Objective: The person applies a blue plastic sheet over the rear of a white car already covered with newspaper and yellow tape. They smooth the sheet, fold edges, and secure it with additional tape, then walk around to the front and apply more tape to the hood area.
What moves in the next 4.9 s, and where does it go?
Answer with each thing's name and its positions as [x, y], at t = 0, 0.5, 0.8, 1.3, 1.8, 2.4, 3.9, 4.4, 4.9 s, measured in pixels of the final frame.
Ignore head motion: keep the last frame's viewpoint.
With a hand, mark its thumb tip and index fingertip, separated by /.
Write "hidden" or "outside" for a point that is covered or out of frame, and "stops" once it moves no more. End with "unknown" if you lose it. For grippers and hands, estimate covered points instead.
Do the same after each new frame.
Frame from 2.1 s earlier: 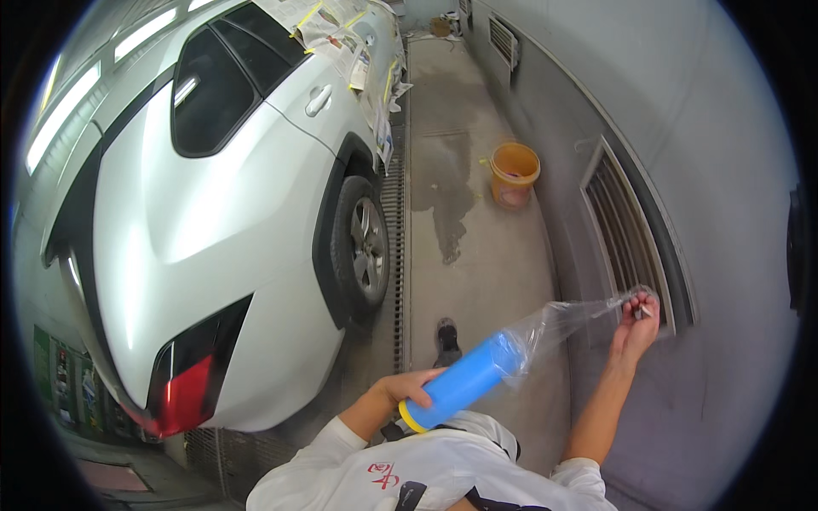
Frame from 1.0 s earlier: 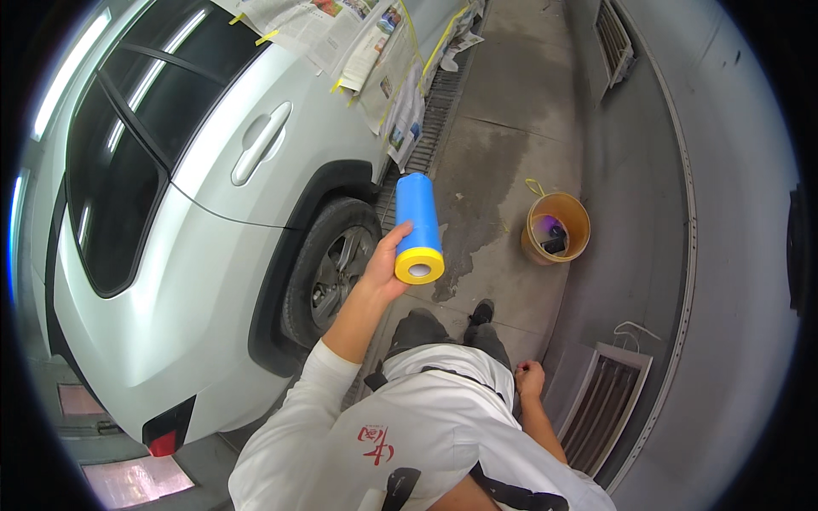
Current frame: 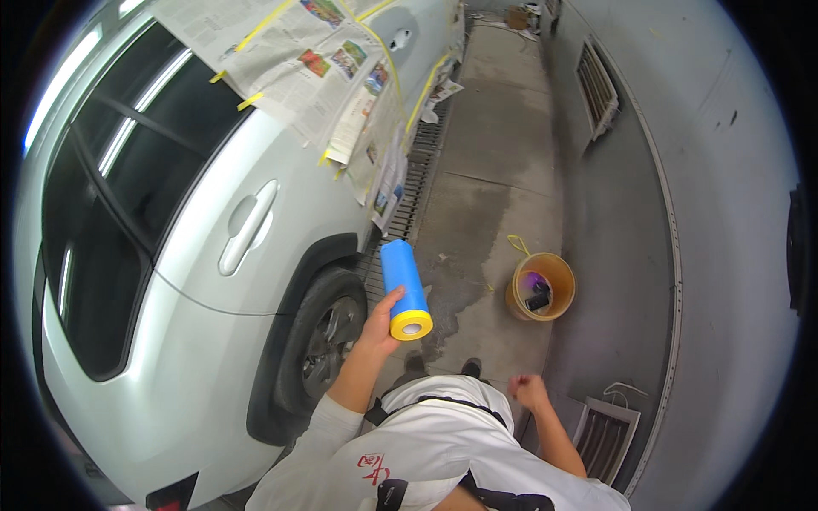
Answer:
blue masking film roll with yellow tape edge: [404, 289] [517, 425] [507, 421] stops
small blade in colorful paper wrapper: hidden [465, 263] [468, 282] [456, 297] [450, 305] [432, 295] [443, 306] [448, 308] [438, 316]
left hand: [401, 289]/[412, 288] [470, 416]/[518, 402] [479, 356]/[479, 338] [455, 298]/[456, 291] [442, 306]/[449, 292] [416, 279]/[415, 275] [434, 304]/[435, 299] [444, 322]/[447, 305] [433, 314]/[434, 303]
right hand: [511, 384]/[509, 387] [480, 247]/[459, 253] [502, 273]/[466, 275] [466, 284]/[439, 281] [460, 294]/[435, 288] [457, 312]/[444, 293] [448, 310]/[444, 304] [450, 310]/[446, 298] [444, 330]/[446, 309]

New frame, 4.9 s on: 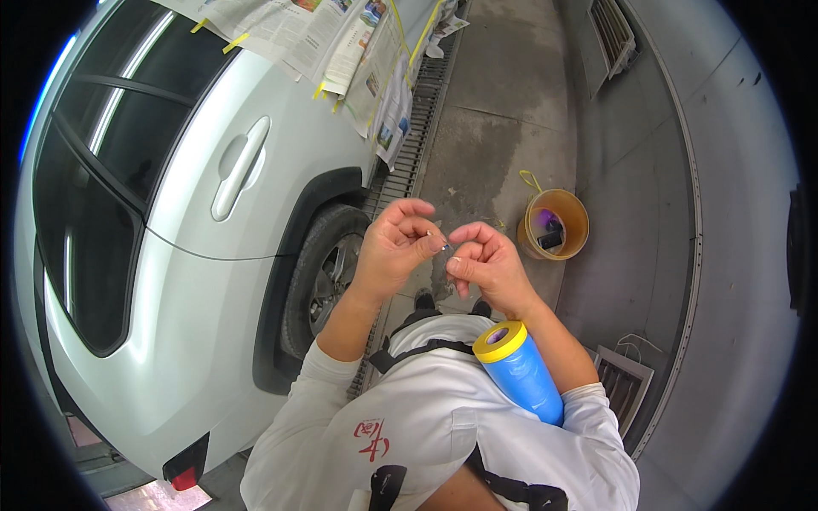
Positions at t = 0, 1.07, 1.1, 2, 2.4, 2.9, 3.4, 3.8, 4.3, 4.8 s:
blue masking film roll with yellow tape edge: [519, 373] [519, 373] [519, 373] [519, 373] [519, 373] [519, 373] [500, 291] [457, 236] [472, 196] [480, 181]
small blade in colorful paper wrapper: [442, 245] [443, 239] [442, 239] [446, 255] [411, 224] hidden hidden hidden hidden hidden
left hand: [435, 241]/[437, 230] [436, 238]/[437, 228] [435, 238]/[437, 228] [445, 253]/[447, 240] [404, 205]/[411, 227] [467, 290]/[470, 270] [488, 287]/[490, 218] [467, 251]/[464, 199] [500, 247]/[490, 218] [508, 195]/[497, 179]
right hand: [448, 261]/[451, 238] [447, 250]/[448, 236] [447, 248]/[448, 236] [450, 247]/[440, 253] [485, 216]/[467, 220] [518, 204]/[500, 207] [517, 295]/[502, 249] [483, 273]/[497, 238] [496, 235]/[511, 211] [503, 214]/[517, 188]

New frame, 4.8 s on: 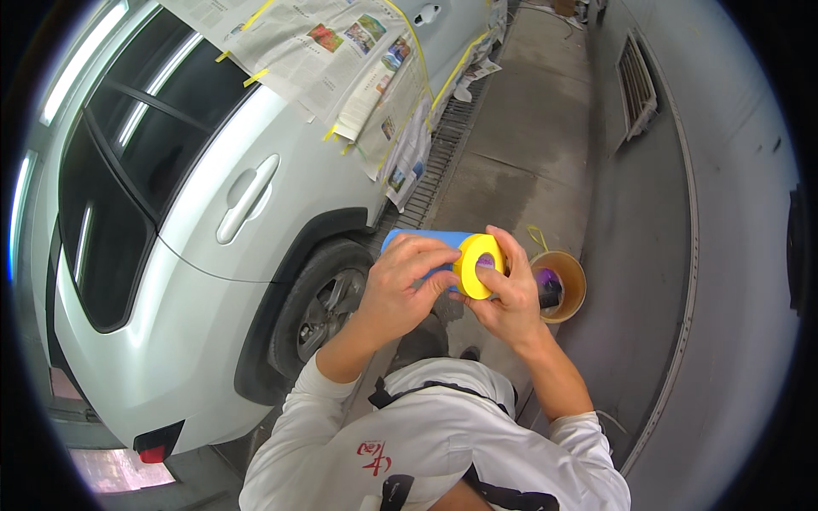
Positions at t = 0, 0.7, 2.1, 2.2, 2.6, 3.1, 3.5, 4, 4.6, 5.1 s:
blue masking film roll with yellow tape edge: [444, 258] [378, 127] hidden hidden hidden [362, 163] [379, 188] [393, 210] hidden hidden
blue plastic sheet: hidden hidden [187, 98] [186, 104] [187, 100] [249, 131] [236, 127] [304, 192] [297, 211] [269, 205]
left hand: [458, 280]/[446, 266] [379, 111]/[370, 107] [137, 4]/[129, 9] [145, 19]/[136, 22] outside [203, 12]/[183, 1] [315, 79]/[289, 60] [384, 163]/[375, 146] [392, 204]/[399, 191] [389, 215]/[395, 205]
right hand: [460, 292]/[475, 271] [380, 138]/[393, 112] [290, 69]/[286, 71] [289, 78]/[284, 77] [283, 67]/[281, 70] [360, 120]/[369, 128] [379, 154]/[388, 163] [396, 185]/[402, 188] [388, 203]/[389, 207] [383, 206]/[382, 211]

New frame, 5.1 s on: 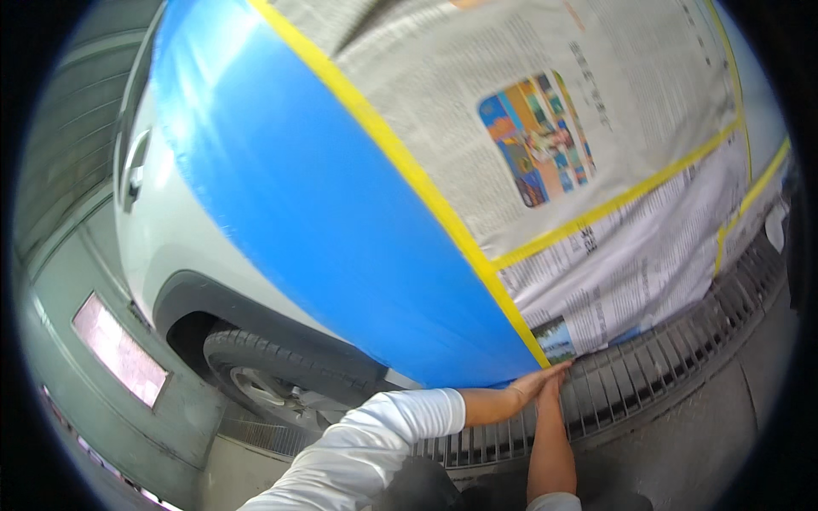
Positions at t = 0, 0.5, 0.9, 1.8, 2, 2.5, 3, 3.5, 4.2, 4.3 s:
blue masking film roll with yellow tape edge: hidden hidden [543, 411] [550, 426] [546, 428] [576, 456] [600, 433] [157, 369] [44, 206] [44, 206]
blue plastic sheet: [339, 217] [340, 211] [356, 264] [352, 264] [350, 266] [348, 265] [350, 266] [232, 122] [232, 122] [279, 36]
left hand: [529, 381]/[558, 372] [525, 376]/[551, 365] [536, 410]/[553, 388] [537, 405]/[533, 396] [531, 398]/[530, 393] [525, 387]/[523, 380] [557, 383]/[546, 365] [438, 499]/[482, 479] [152, 46]/[155, 58] [169, 64]/[177, 76]
right hand: [545, 356]/[542, 360] [544, 374]/[539, 374] [569, 389]/[577, 386] [556, 397]/[577, 389] [547, 403]/[582, 393] [590, 476]/[629, 417] [646, 443]/[649, 396] [125, 373]/[234, 351] [51, 112]/[66, 133] [94, 93]/[110, 104]

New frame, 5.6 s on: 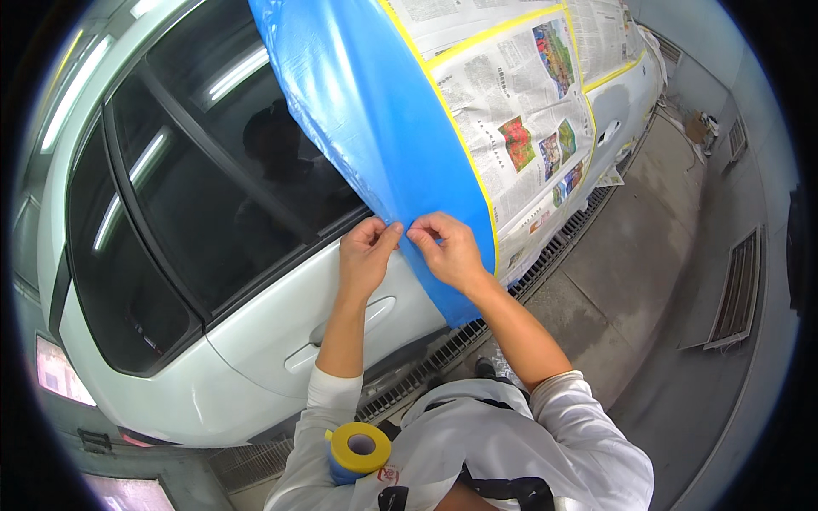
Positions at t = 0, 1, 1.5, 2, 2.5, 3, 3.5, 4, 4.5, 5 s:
blue plastic sheet: [390, 141] [377, 148] [354, 149] [380, 154] [376, 144] [380, 135] [381, 136] [373, 145] [313, 166] [305, 174]
left hand: [395, 223]/[394, 238] [376, 224]/[382, 231] [369, 227]/[374, 230] [399, 230]/[403, 233] [408, 227]/[404, 224] [387, 201]/[366, 201] [415, 211]/[402, 217] [355, 234]/[357, 234] [263, 322]/[263, 320] [278, 338]/[273, 335]
right hand: [412, 235]/[416, 230] [460, 150]/[459, 164] [493, 271]/[495, 268] [412, 240]/[420, 223] [418, 226]/[423, 216] [410, 234]/[417, 235] [415, 237]/[421, 237] [365, 266]/[370, 264] [276, 347]/[284, 338] [202, 5]/[217, 3]

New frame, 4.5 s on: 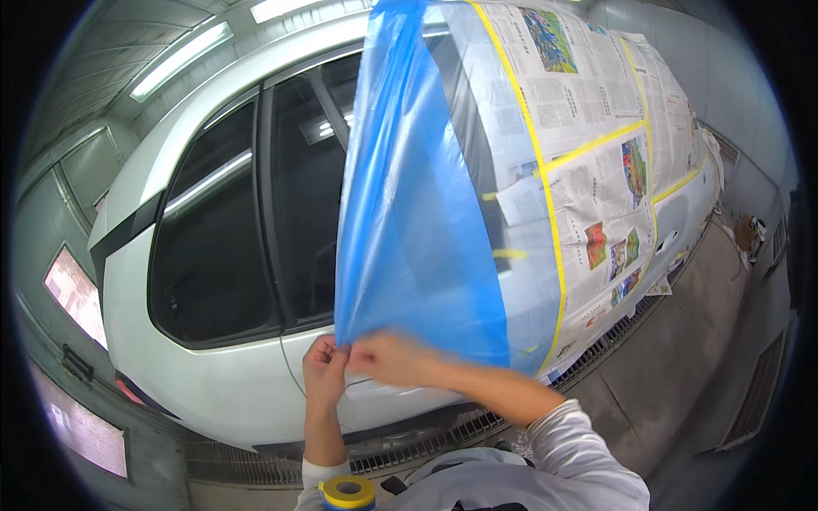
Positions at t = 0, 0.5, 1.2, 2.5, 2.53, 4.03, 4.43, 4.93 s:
blue plastic sheet: [422, 224] [413, 227] [300, 220] [348, 239] [355, 238] [270, 240] [276, 268] [291, 276]
left hand: [345, 343]/[346, 342] [356, 361]/[352, 358] [322, 395]/[328, 390] [303, 378]/[298, 359] [301, 377]/[298, 358] [256, 368]/[267, 371] [252, 364]/[265, 366] [242, 358]/[256, 360]
right hand: [357, 368]/[366, 363] [377, 45]/[386, 48] [151, 141]/[159, 135] [257, 360]/[265, 358] [253, 362]/[260, 360] [114, 270]/[109, 258] [295, 389]/[311, 378] [316, 417]/[319, 421]

